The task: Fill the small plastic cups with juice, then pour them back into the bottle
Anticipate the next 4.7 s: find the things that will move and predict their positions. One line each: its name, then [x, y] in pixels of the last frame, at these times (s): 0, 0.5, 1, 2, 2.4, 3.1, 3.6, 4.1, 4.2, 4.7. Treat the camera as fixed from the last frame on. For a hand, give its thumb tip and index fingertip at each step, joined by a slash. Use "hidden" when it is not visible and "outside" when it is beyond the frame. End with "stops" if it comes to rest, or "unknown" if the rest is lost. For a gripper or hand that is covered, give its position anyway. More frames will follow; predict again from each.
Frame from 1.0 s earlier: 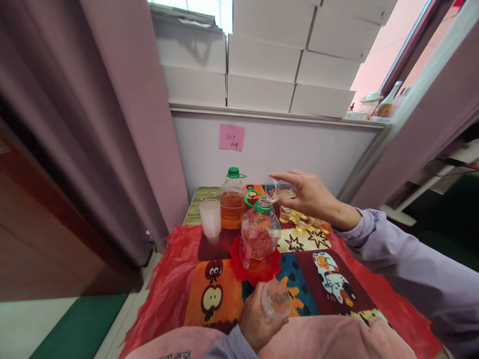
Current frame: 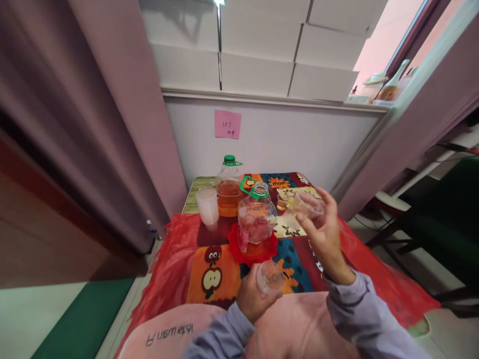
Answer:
small clear plastic cup: [309, 207] [275, 273] hidden hidden hidden hidden hidden hidden hidden hidden
small clear plastic cup: hidden [304, 203] [304, 203] [303, 247] stops
small clear plastic cup: hidden [326, 209] [326, 209] [326, 209] [326, 209] [327, 213] [330, 236] [320, 241] stops
right hand: [297, 213]/[314, 188] [271, 291]/[278, 255] [306, 227]/[307, 218] [306, 254]/[304, 256] [328, 222]/[338, 214] [323, 211]/[332, 210] [323, 241]/[328, 227] [320, 247]/[316, 229] [320, 247]/[315, 229] [322, 246]/[310, 229]

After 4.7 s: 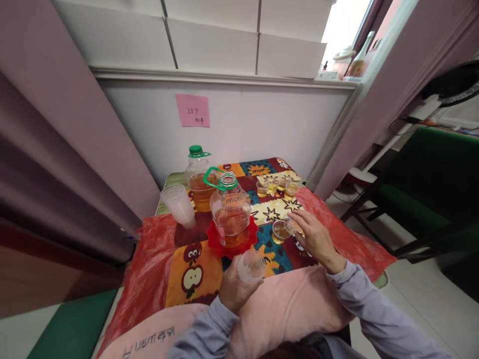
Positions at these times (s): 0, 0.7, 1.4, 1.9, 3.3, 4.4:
small clear plastic cup: [281, 231] [281, 231] [281, 231] [281, 232] [251, 173] [247, 169]
small clear plastic cup: [295, 225] [292, 227] [250, 265] hidden hidden hidden
left hand: [262, 279]/[251, 257] [263, 280]/[250, 259] [262, 278]/[250, 259] [258, 278]/[244, 255] [263, 289]/[249, 263] [263, 290]/[250, 264]
right hand: [298, 229]/[286, 215] [291, 228]/[286, 212] [254, 279]/[253, 247] [280, 238]/[299, 219] [240, 180]/[242, 163] [239, 179]/[236, 158]

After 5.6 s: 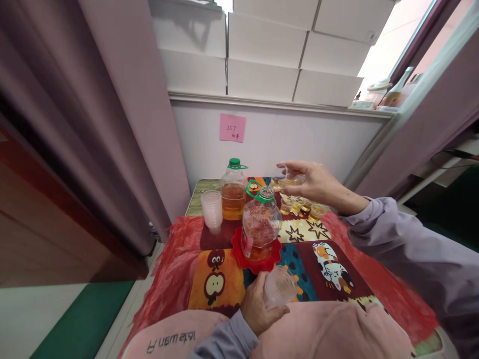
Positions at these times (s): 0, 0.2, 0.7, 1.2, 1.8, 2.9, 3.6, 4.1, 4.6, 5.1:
small clear plastic cup: [288, 182] [288, 182] [284, 181] [279, 181] [275, 182] hidden hidden hidden hidden hidden
small clear plastic cup: [317, 210] [317, 210] [317, 210] [317, 210] [317, 210] [317, 210] [320, 210] [309, 200] [302, 200] [300, 200]
left hand: [288, 315]/[274, 281] [288, 314]/[274, 281] [288, 312]/[274, 282] [289, 312]/[275, 282] [286, 307]/[272, 276] [286, 299]/[272, 273] [287, 305]/[275, 272] [288, 308]/[276, 274] stops
right hand: [282, 189]/[276, 168] [281, 189]/[274, 167] [281, 187]/[270, 167] [281, 186]/[264, 167] [279, 186]/[263, 170] [300, 265]/[306, 238] [311, 210]/[320, 212] [302, 202]/[307, 195] [299, 204]/[301, 195] [298, 203]/[298, 194]

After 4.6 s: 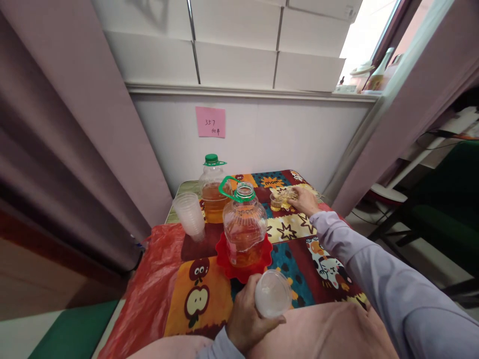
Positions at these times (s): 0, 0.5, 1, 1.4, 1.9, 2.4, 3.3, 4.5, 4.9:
small clear plastic cup: [293, 195] [289, 195] [286, 193] [295, 197] [278, 278] hidden hidden hidden hidden
small clear plastic cup: [275, 202] [275, 202] [275, 202] [275, 202] [275, 202] [275, 202] [275, 201] [262, 178] [261, 178]
left hand: [284, 322]/[267, 282] [283, 323]/[267, 282] [285, 325]/[268, 282] [281, 317]/[265, 281] [284, 311]/[268, 283] [282, 319]/[266, 287] [283, 332]/[266, 284] [283, 330]/[267, 287] [283, 328]/[266, 287]
right hand: [289, 200]/[291, 190] [288, 199]/[288, 189] [288, 198]/[280, 188] [287, 200]/[292, 186] [275, 291]/[282, 255] [284, 233]/[290, 208] [274, 207]/[276, 195] [260, 193]/[254, 168] [259, 194]/[251, 167]

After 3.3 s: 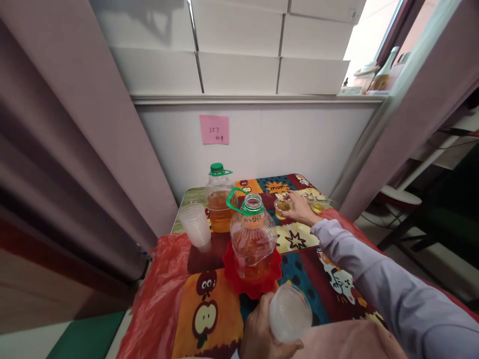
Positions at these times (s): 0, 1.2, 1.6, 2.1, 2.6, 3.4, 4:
small clear plastic cup: [282, 207] [272, 190] [271, 189] [271, 187] [273, 187] [269, 188] [261, 188]
right hand: [281, 214]/[283, 201] [271, 207]/[262, 179] [269, 207]/[259, 178] [271, 202]/[257, 175] [270, 199]/[254, 172] [269, 198]/[245, 172] [270, 192]/[237, 179]

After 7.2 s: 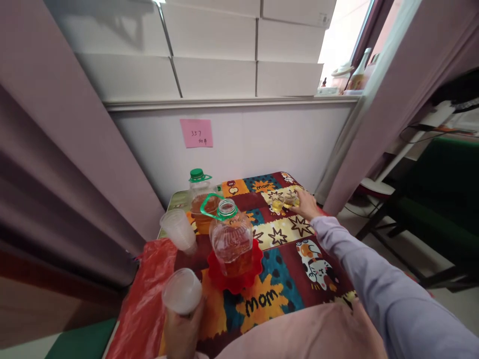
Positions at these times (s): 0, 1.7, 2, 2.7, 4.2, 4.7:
small clear plastic cup: [291, 200] [284, 261] stops
small clear plastic cup: hidden [291, 198] [288, 198] [308, 245] [245, 193] [242, 196]
right hand: [291, 207]/[293, 191] [284, 200]/[293, 189] [284, 201]/[288, 193] [298, 249]/[307, 231] [243, 207]/[236, 183] [248, 204]/[232, 182]

